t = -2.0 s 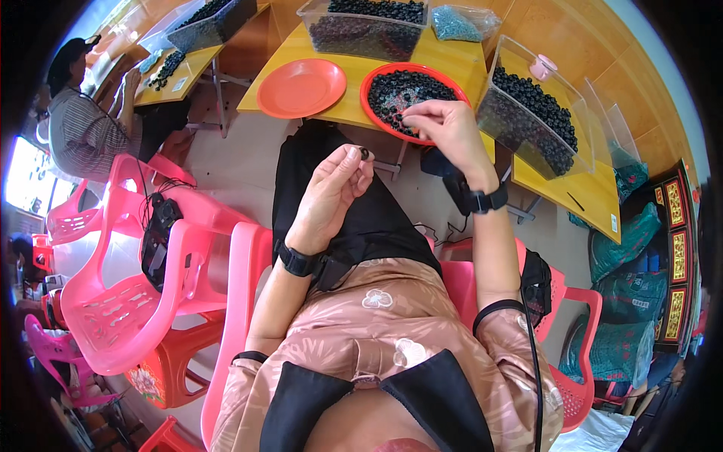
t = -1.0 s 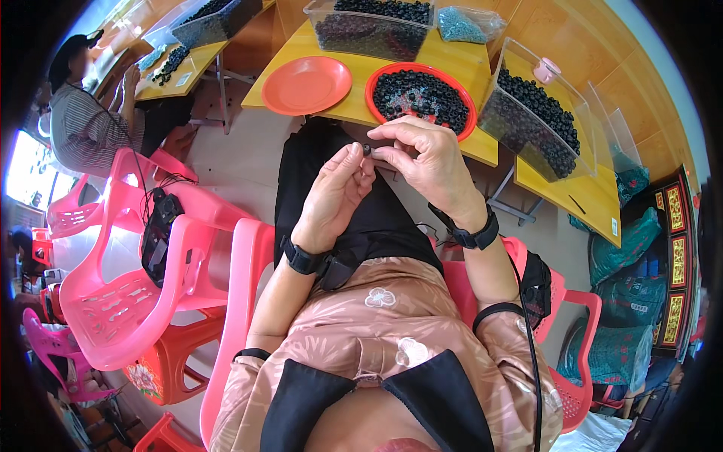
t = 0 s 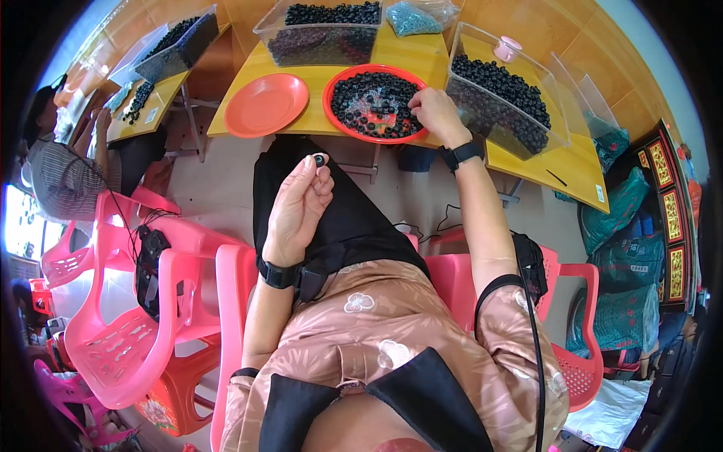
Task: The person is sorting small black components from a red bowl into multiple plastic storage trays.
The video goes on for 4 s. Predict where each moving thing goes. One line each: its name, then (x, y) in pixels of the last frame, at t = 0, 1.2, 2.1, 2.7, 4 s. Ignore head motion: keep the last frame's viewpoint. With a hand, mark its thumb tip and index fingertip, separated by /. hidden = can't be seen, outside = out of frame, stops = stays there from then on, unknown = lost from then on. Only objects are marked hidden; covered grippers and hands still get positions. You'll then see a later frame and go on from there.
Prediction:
small black round component: (319, 160) (316, 162) (299, 164) (294, 163) (302, 164)
left hand: (306, 169)/(327, 168) (305, 173)/(322, 170) (290, 174)/(308, 167) (283, 175)/(304, 165) (294, 174)/(311, 170)
right hand: (418, 118)/(415, 115) (399, 118)/(404, 116) (319, 163)/(312, 155) (317, 166)/(310, 157) (319, 168)/(305, 161)

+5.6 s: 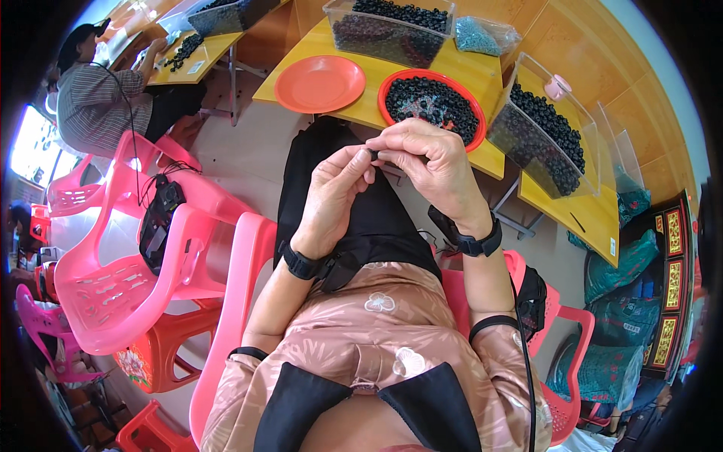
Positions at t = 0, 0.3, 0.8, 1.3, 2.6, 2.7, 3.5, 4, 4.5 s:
right hand: (388, 163)/(377, 150) (389, 161)/(380, 149) (389, 165)/(386, 152) (385, 162)/(382, 151) (373, 165)/(368, 143) (376, 166)/(370, 145) (371, 166)/(366, 145) stops

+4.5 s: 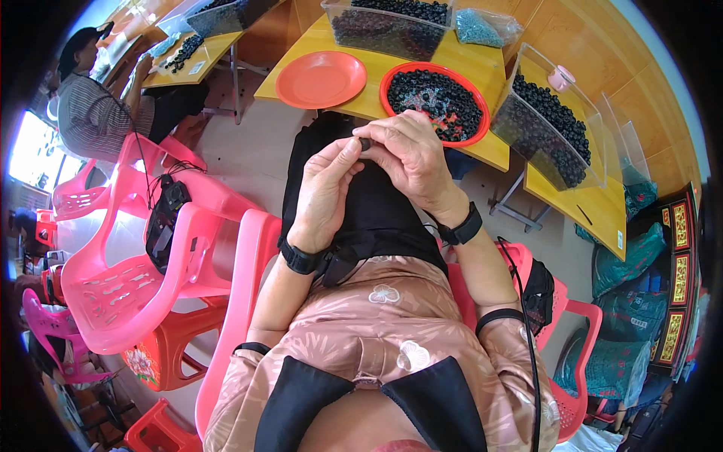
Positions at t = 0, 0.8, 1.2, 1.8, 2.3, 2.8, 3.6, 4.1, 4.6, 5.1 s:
white paper tissue: hidden hidden hidden hidden hidden hidden (440, 228) (440, 228) (425, 208) (406, 185)
left hand: (355, 152)/(368, 147) (359, 155)/(368, 153) (348, 148)/(366, 146) (422, 229)/(412, 224) (517, 322)/(557, 361) (464, 227)/(453, 213) (426, 177)/(412, 204) (428, 181)/(407, 189) (365, 171)/(354, 175) (351, 162)/(339, 170)
right hand: (369, 161)/(365, 142) (375, 167)/(374, 149) (483, 93)/(471, 85) (401, 146)/(396, 152) (412, 137)/(407, 149) (417, 132)/(413, 147) (467, 179)/(463, 185) (440, 202)/(437, 205) (429, 234)/(425, 235) (420, 207)/(419, 201)

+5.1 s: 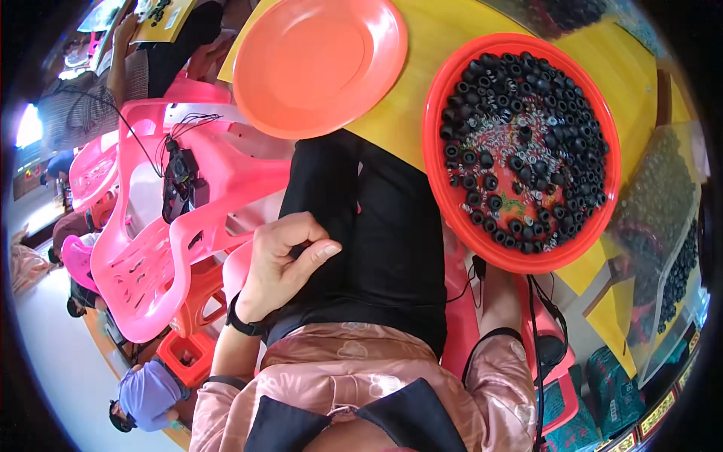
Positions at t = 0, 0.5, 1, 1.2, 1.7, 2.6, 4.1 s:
white paper tissue: (450, 230) (419, 200) (208, 377) (220, 379) (232, 373) outside outside
left hand: (339, 256)/(320, 262) (335, 266)/(348, 237) (231, 331)/(248, 325) (224, 345)/(239, 338) (231, 331)/(229, 318) (190, 427)/(196, 438) outside
right hand: (474, 210)/(476, 198) (437, 248)/(435, 225) (263, 382)/(239, 348) (259, 366)/(245, 326) (267, 358)/(250, 327) outside outside

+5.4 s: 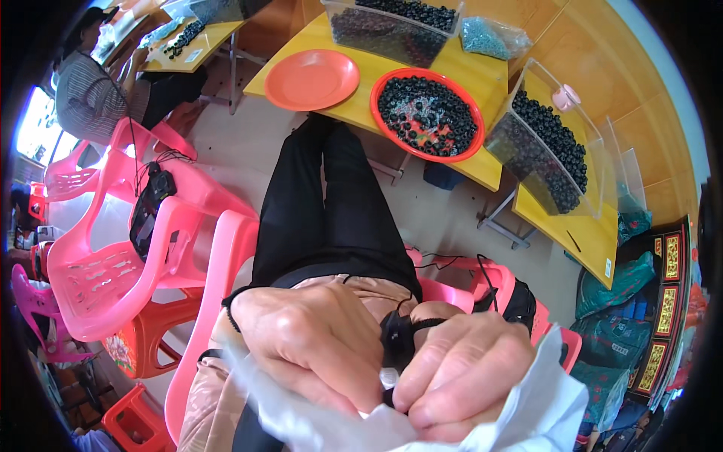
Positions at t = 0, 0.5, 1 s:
white paper tissue: (418, 429) (387, 133) (348, 138)
left hand: (341, 427)/(350, 411) (186, 213)/(344, 155) (356, 205)/(321, 128)
right hand: (374, 415)/(376, 382) (413, 170)/(403, 131) (385, 139)/(400, 117)

